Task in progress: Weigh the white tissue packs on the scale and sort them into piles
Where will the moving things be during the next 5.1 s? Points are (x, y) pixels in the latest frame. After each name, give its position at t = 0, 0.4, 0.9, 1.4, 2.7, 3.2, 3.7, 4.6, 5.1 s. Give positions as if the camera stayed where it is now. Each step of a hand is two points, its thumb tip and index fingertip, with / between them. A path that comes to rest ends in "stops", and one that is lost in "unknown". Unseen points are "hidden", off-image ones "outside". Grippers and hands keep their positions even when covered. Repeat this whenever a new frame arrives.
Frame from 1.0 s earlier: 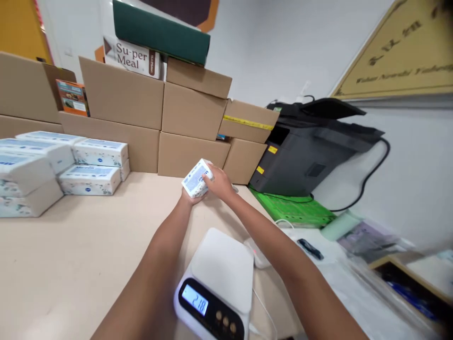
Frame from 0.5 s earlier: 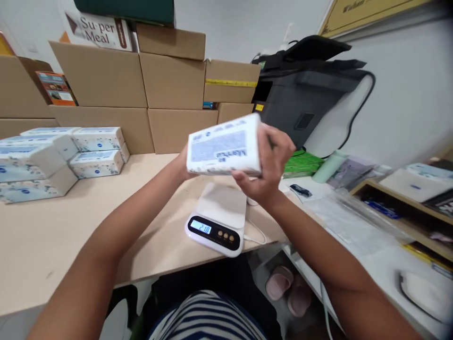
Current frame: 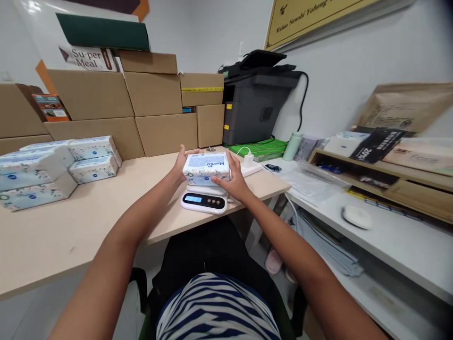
white Manhua tissue pack: (207, 167) (209, 174) (209, 176) (213, 174) (214, 173) (196, 161) (103, 158) (91, 163) (91, 163)
left hand: (183, 146)/(200, 148) (187, 148)/(202, 151) (189, 162)/(204, 162) (190, 161)/(206, 161) (189, 160)/(205, 160) (160, 154)/(180, 151) (87, 185)/(90, 189) (127, 190)/(125, 188) (170, 204)/(171, 196)
right hand: (209, 179)/(222, 150) (212, 182)/(221, 162) (212, 185)/(221, 166) (213, 185)/(224, 164) (222, 187)/(238, 156) (194, 178)/(206, 142) (104, 168)/(112, 146) (157, 188)/(150, 176) (215, 191)/(215, 190)

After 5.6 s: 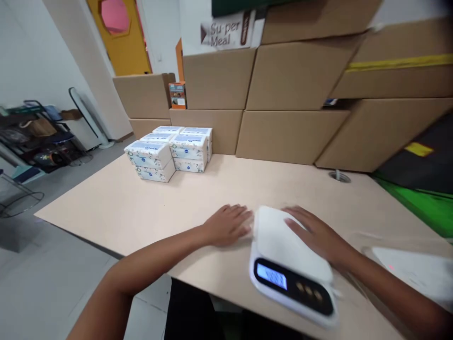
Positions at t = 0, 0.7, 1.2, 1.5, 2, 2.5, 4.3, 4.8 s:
white Manhua tissue pack: (190, 145) (190, 145) (190, 145) (190, 145) (190, 145) (190, 145) (208, 141) (316, 125)
white digital scale: (289, 250) (267, 235) (267, 237) (263, 230) stops
left hand: (250, 226)/(252, 212) (242, 212)/(242, 204) (242, 214)/(240, 204) (241, 220)/(237, 207) (242, 218)/(238, 207) (241, 220)/(237, 208) (214, 167)/(212, 152) unknown

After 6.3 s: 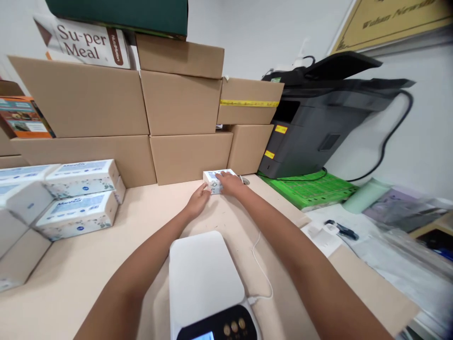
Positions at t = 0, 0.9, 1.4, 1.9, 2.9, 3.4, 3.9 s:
left hand: (212, 190)/(210, 182) (212, 191)/(211, 184) (213, 192)/(212, 185) (213, 191)/(208, 181) (211, 191)/(202, 181) (209, 191)/(203, 181) (146, 152)/(156, 151)

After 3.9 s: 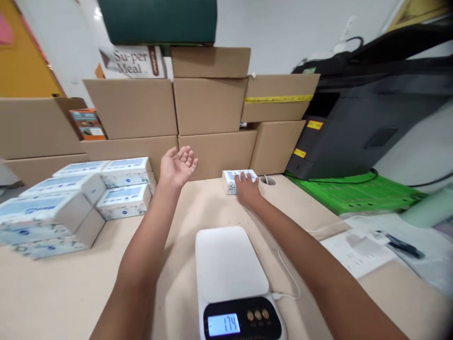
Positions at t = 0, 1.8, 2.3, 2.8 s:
white Manhua tissue pack: (124, 201) (144, 215) (149, 211) (145, 196)
left hand: (175, 148)/(183, 146) (113, 217)/(127, 211) (116, 215)/(127, 202) (113, 232)/(118, 196)
right hand: (241, 194)/(235, 176) (163, 225)/(146, 208) unknown

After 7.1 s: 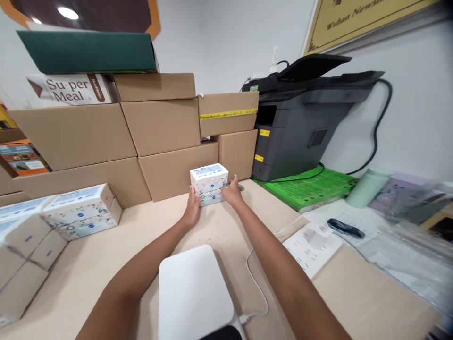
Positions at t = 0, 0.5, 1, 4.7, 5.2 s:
white Manhua tissue pack: (11, 260) (11, 260) (11, 260) (194, 278) (199, 275)

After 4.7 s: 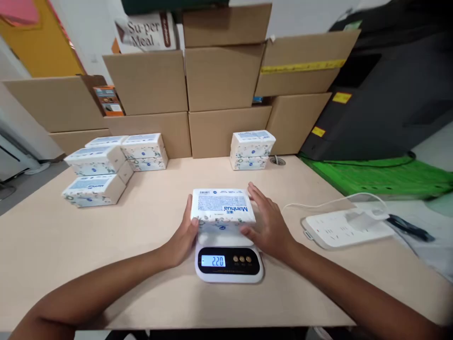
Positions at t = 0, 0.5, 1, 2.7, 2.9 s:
white Manhua tissue pack: (223, 210) (227, 210) (229, 209) (245, 167) (246, 175)
right hand: (237, 229)/(240, 187) (259, 214)/(256, 180) (294, 197)/(286, 176) (247, 162)/(257, 142) (248, 174)/(244, 155)

